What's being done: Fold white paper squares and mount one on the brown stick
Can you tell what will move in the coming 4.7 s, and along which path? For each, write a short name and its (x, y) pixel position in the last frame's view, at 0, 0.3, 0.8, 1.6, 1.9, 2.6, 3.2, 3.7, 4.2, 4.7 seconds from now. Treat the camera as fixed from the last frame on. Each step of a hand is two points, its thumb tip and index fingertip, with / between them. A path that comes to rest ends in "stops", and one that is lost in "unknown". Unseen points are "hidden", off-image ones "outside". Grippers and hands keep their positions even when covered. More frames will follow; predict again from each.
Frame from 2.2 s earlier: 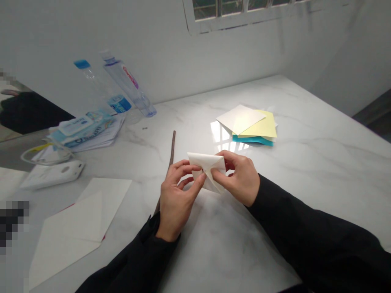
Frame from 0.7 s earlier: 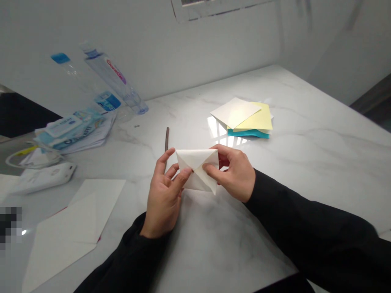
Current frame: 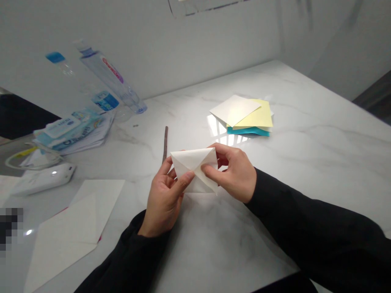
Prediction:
left hand: (195, 170)/(186, 154) (195, 171)/(185, 154) (195, 172)/(182, 154) (197, 176)/(192, 161) (190, 174)/(186, 161) (194, 179)/(191, 169) (193, 180)/(188, 166) (196, 179)/(182, 157) (190, 176)/(175, 164) (190, 175)/(182, 174)
right hand: (205, 168)/(201, 163) (204, 169)/(200, 164) (202, 171)/(198, 164) (200, 171)/(199, 154) (197, 168)/(198, 168) (193, 179)/(194, 178) (196, 169)/(200, 161) (198, 169)/(204, 160) (203, 165)/(205, 157) (203, 166)/(203, 158)

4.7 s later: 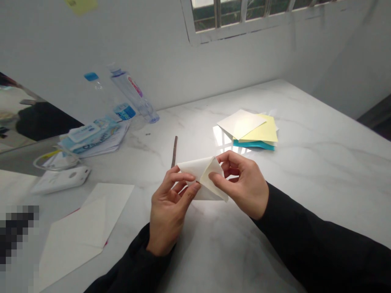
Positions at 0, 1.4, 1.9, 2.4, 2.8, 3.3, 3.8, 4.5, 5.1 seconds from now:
left hand: (200, 185)/(193, 183) (203, 186)/(182, 170) (200, 185)/(177, 161) (200, 186)/(178, 161) (201, 185)/(179, 161) (201, 185)/(180, 160) (202, 186)/(184, 161) (202, 185)/(197, 172) (201, 185)/(191, 170)
right hand: (212, 177)/(212, 169) (209, 181)/(210, 172) (208, 182)/(210, 172) stops

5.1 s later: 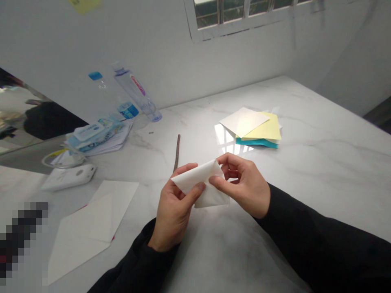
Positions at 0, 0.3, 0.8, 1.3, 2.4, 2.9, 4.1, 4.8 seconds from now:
left hand: (205, 182)/(195, 167) (204, 182)/(193, 166) (201, 180)/(195, 168) (186, 173)/(180, 164) (177, 164)/(165, 151) (190, 154)/(192, 151) (208, 180)/(203, 158) (208, 161)/(205, 149)
right hand: (210, 181)/(214, 171) (210, 181)/(213, 171) (214, 160)/(216, 158) (209, 172)/(213, 164) (220, 154)/(219, 150) (218, 157)/(219, 152) (213, 170)/(210, 158) (216, 161)/(214, 153)

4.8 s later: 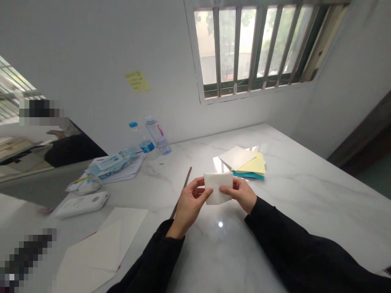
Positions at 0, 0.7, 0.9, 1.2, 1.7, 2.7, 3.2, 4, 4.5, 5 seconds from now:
left hand: (214, 188)/(211, 179) (213, 192)/(210, 187) (212, 192)/(208, 184) (210, 190)/(203, 181) (203, 192)/(210, 186) (207, 197)/(210, 188) (210, 201)/(210, 189) (208, 196)/(213, 190) (207, 198)/(213, 189) (209, 201)/(212, 190)
right hand: (219, 188)/(217, 182) (218, 193)/(219, 190) (218, 194)/(218, 193) (220, 196)/(215, 192) (221, 199)/(211, 200) (218, 198)/(217, 195) (220, 200)/(218, 194) stops

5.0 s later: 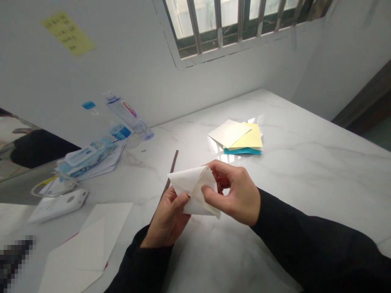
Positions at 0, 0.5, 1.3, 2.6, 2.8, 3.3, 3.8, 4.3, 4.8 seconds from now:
left hand: (189, 193)/(196, 177) (191, 191)/(196, 179) (193, 196)/(193, 184) (192, 199)/(186, 194) (194, 200)/(186, 194) (195, 200)/(186, 191) (191, 198)/(185, 192) (190, 196)/(186, 186) (193, 193)/(194, 181)
right hand: (204, 192)/(200, 182) (203, 194)/(198, 185) (203, 197)/(196, 183) (201, 200)/(194, 184) (202, 200)/(194, 184) (202, 201)/(194, 186) (201, 202)/(193, 186) (201, 202)/(193, 186) (203, 193)/(197, 182)

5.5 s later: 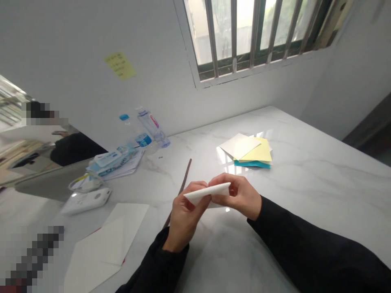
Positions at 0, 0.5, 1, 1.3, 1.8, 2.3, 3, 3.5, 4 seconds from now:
left hand: (211, 195)/(209, 193) (192, 195)/(194, 188) unknown
right hand: (211, 201)/(210, 187) (216, 200)/(213, 201) (218, 204)/(210, 207) (222, 185)/(219, 176) (231, 183)/(228, 176) (244, 170)/(237, 161) (229, 187)/(222, 179) (228, 187)/(226, 181) (240, 194)/(233, 187)

